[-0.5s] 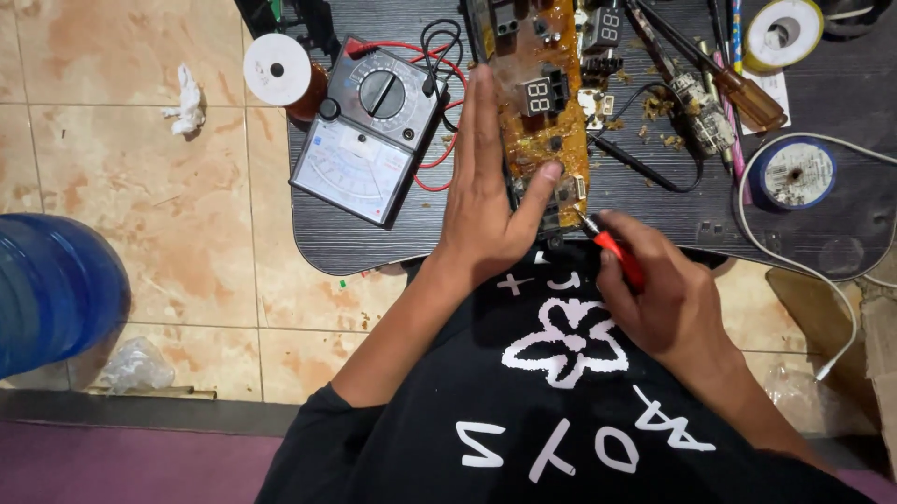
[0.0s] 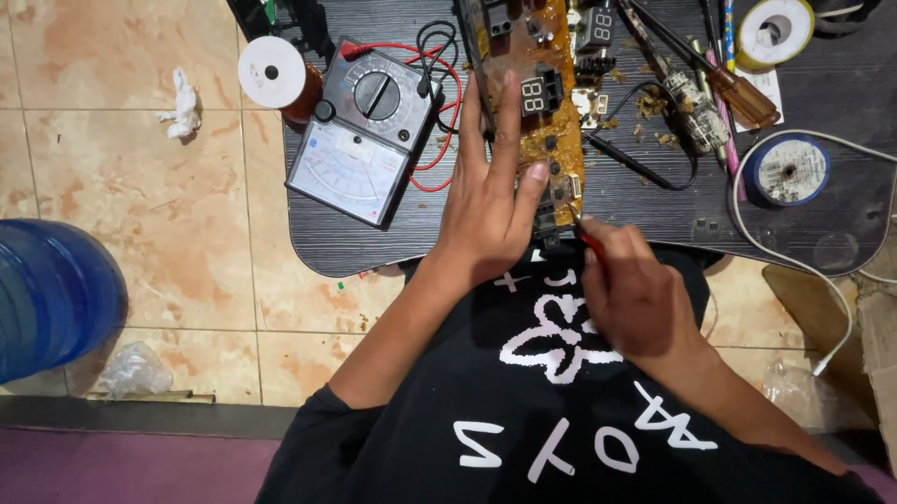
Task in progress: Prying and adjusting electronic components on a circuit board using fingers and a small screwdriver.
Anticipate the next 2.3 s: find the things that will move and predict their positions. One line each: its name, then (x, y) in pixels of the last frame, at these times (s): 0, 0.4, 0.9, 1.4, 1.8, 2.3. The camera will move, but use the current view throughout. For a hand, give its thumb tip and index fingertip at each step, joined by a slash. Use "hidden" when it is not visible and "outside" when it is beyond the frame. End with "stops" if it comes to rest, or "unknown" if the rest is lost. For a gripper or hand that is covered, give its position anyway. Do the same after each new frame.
small red-handled screwdriver: (593, 244) (582, 238) (581, 234) (580, 227) (582, 225) (585, 222)
right hand: (590, 258)/(587, 221) (576, 251)/(582, 214) (578, 242)/(581, 211) (579, 233)/(578, 208) stops

